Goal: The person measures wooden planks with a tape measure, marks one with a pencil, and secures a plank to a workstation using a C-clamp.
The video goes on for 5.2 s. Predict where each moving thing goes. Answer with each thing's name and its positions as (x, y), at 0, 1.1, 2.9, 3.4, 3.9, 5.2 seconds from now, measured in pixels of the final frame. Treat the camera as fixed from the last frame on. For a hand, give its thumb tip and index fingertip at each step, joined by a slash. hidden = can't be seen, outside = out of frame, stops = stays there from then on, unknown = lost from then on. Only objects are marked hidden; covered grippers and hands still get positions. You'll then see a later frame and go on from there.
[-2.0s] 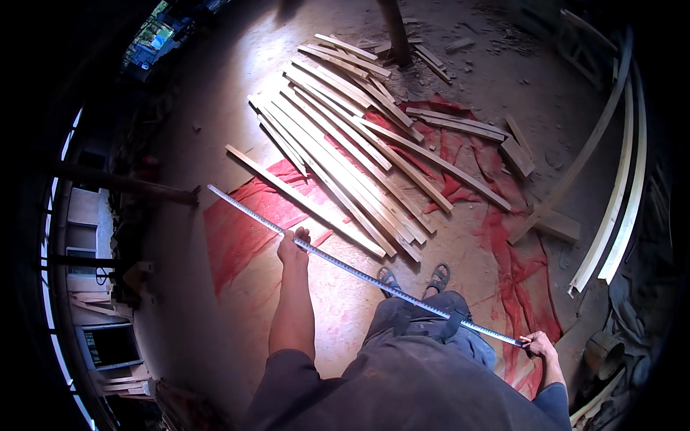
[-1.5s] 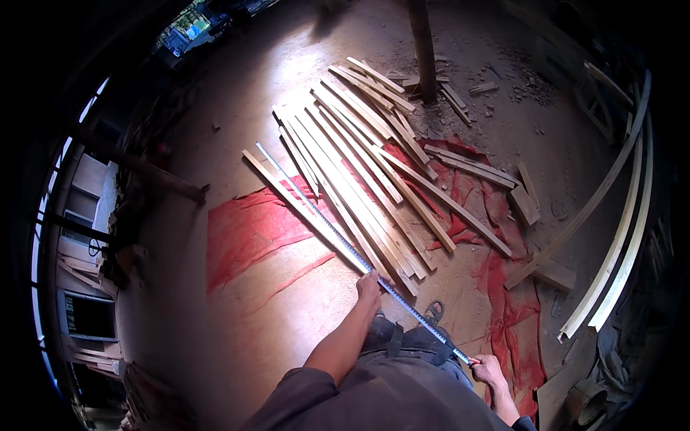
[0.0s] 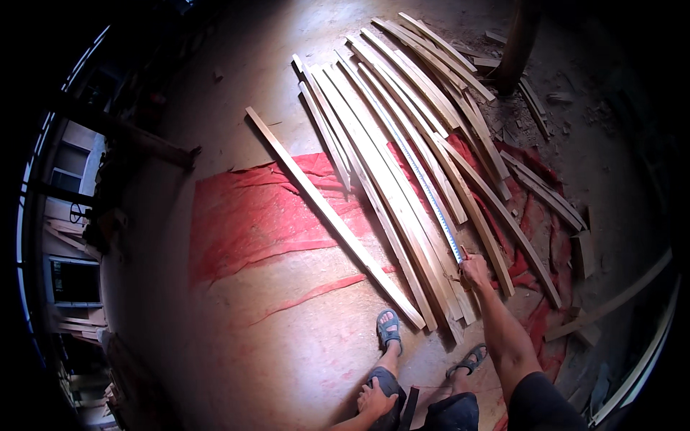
yellow and black tape measure: (464, 266) (474, 335) (476, 302) (463, 266) (456, 255) (468, 265)
red carpenter pencil: (465, 253) (476, 331) (480, 292) (466, 255) (459, 242) (471, 252)
left hand: (396, 395)/(371, 378) (393, 401)/(371, 383) (400, 398)/(386, 379) (396, 396)/(381, 378) (394, 387)/(376, 380) (384, 384)/(381, 386)
right hand: (463, 263)/(463, 267) (474, 334)/(472, 338) (474, 298)/(472, 303) (461, 264)/(459, 269) (455, 250)/(452, 255) (468, 262)/(467, 265)

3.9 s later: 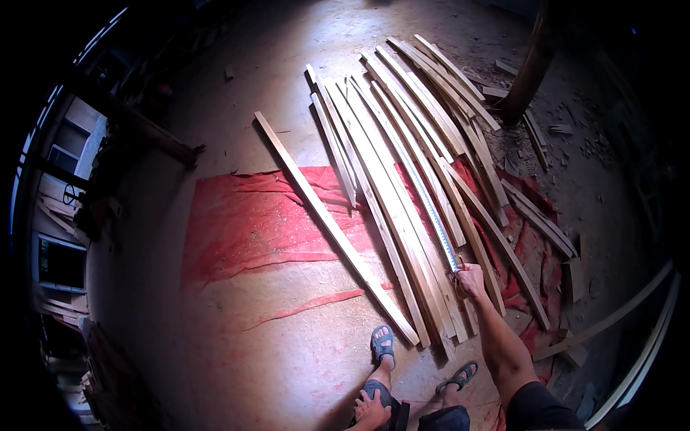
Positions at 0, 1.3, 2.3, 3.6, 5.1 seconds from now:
yellow and black tape measure: (458, 275) (467, 285) (470, 319) outside (479, 320)
red carpenter pencil: (461, 263) (471, 273) (473, 313) (492, 423) (483, 315)
left hand: (394, 399)/(375, 392) (386, 396)/(383, 397) (390, 416)/(379, 397) (464, 314)/(469, 320) (394, 417)/(380, 398)
right hand: (458, 271)/(455, 275) (468, 282)/(466, 285) (471, 318)/(470, 323) (486, 427)/(483, 430) (476, 316)/(475, 323)

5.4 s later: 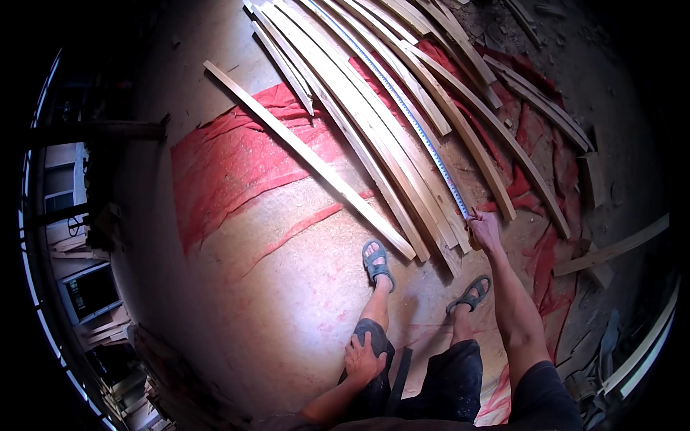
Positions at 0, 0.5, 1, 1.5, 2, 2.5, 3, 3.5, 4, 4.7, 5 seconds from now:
yellow and black tape measure: (470, 221) (467, 225) (466, 222) (465, 220) (464, 219) (467, 223) (471, 225) (473, 228) (482, 253) (481, 247) (481, 246)
red carpenter pencil: (474, 213) (471, 219) (472, 217) (471, 215) (470, 214) (472, 218) (475, 220) (475, 222) (484, 250) (483, 242) (484, 242)
right hand: (468, 217)/(467, 226) (466, 222)/(465, 230) (464, 217)/(465, 226) (464, 216)/(465, 226) (463, 215)/(464, 225) (465, 218)/(465, 228) (470, 223)/(469, 231) (471, 225)/(469, 230) (481, 252)/(479, 253) (481, 245)/(482, 248) (480, 244)/(480, 245)

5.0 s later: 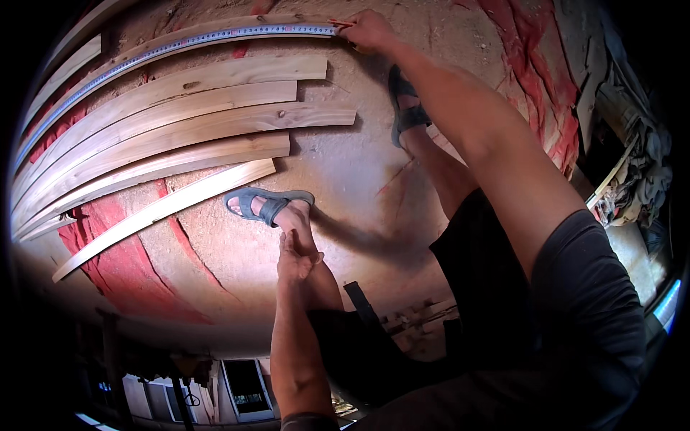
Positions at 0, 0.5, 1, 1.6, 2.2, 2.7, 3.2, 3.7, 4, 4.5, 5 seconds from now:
yellow and black tape measure: (343, 33) (347, 32) (366, 72) (343, 310) (454, 336) (446, 375) (564, 354) (481, 393) (232, 316) (116, 245) (129, 224)
red carpenter pencil: (342, 24) (345, 22) (367, 63) (327, 302) (459, 331) (440, 366) (558, 307) (493, 324) (225, 313) (108, 239) (122, 218)
left hand: (310, 244)/(290, 229) (299, 238)/(289, 228) (341, 274)/(315, 255) (342, 367)/(317, 350) (302, 380)/(287, 363) (373, 371)/(389, 361) (261, 361)/(280, 348) (158, 367)/(149, 334) (276, 348)/(250, 328) (306, 347)/(272, 335) (307, 345)/(274, 335)
right hand: (339, 34)/(342, 33) (342, 33)/(342, 30) (364, 68)/(370, 75) (343, 320)/(363, 308) (446, 334)/(449, 336) (439, 373)/(436, 367) (557, 309)/(555, 309) (485, 326)/(485, 325) (236, 323)/(238, 311) (111, 250)/(125, 240) (119, 230)/(135, 215)

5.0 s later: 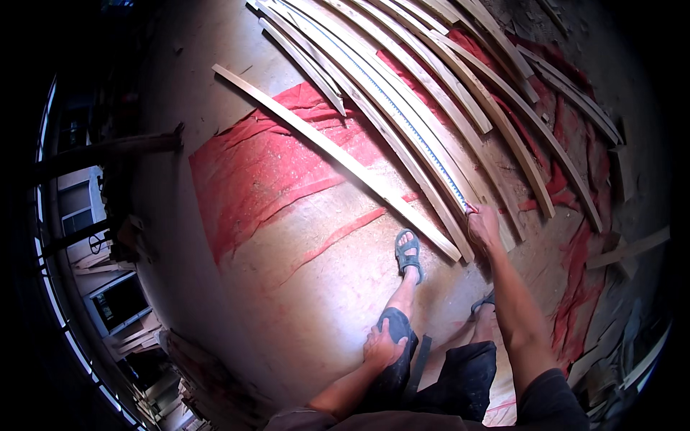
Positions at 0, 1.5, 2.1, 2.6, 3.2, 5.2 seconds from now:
yellow and black tape measure: (470, 212) (497, 254) (494, 252) (499, 253) (486, 297) (412, 419)
red carpenter pencil: (472, 208) (498, 250) (495, 248) (499, 249) (489, 291) hidden
right hand: (469, 208)/(472, 214) (498, 257)/(497, 256) (495, 252)/(496, 254) (500, 256)/(499, 255) (489, 296)/(487, 301) (409, 424)/(410, 421)

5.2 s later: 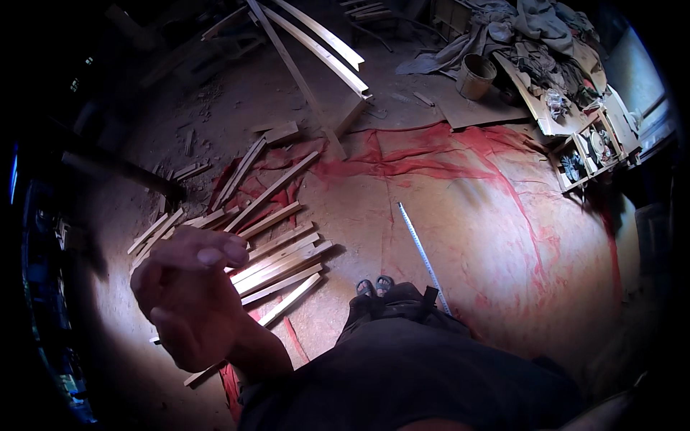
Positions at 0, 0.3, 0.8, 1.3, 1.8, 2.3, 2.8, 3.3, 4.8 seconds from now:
yellow and black tape measure: (446, 312) (470, 269) (497, 203) (511, 155) (433, 57) (369, 7) outside (253, 7) (227, 36)
red carpenter pencil: hidden hidden hidden (508, 140) (431, 49) (369, 2) outside outside outside
left hand: (161, 326)/(152, 254) (394, 262)/(391, 254) (476, 143)/(474, 133) (433, 96)/(431, 91) (384, 15)/(382, 13) outside/(350, 3) outside (246, 5)/(246, 10) (229, 35)/(223, 39)
right hand: (451, 314)/(452, 314) (461, 302)/(462, 304) (496, 233)/(496, 236) (504, 142)/(503, 146) (459, 90)/(462, 95) (363, 2)/(362, 7) outside outside outside

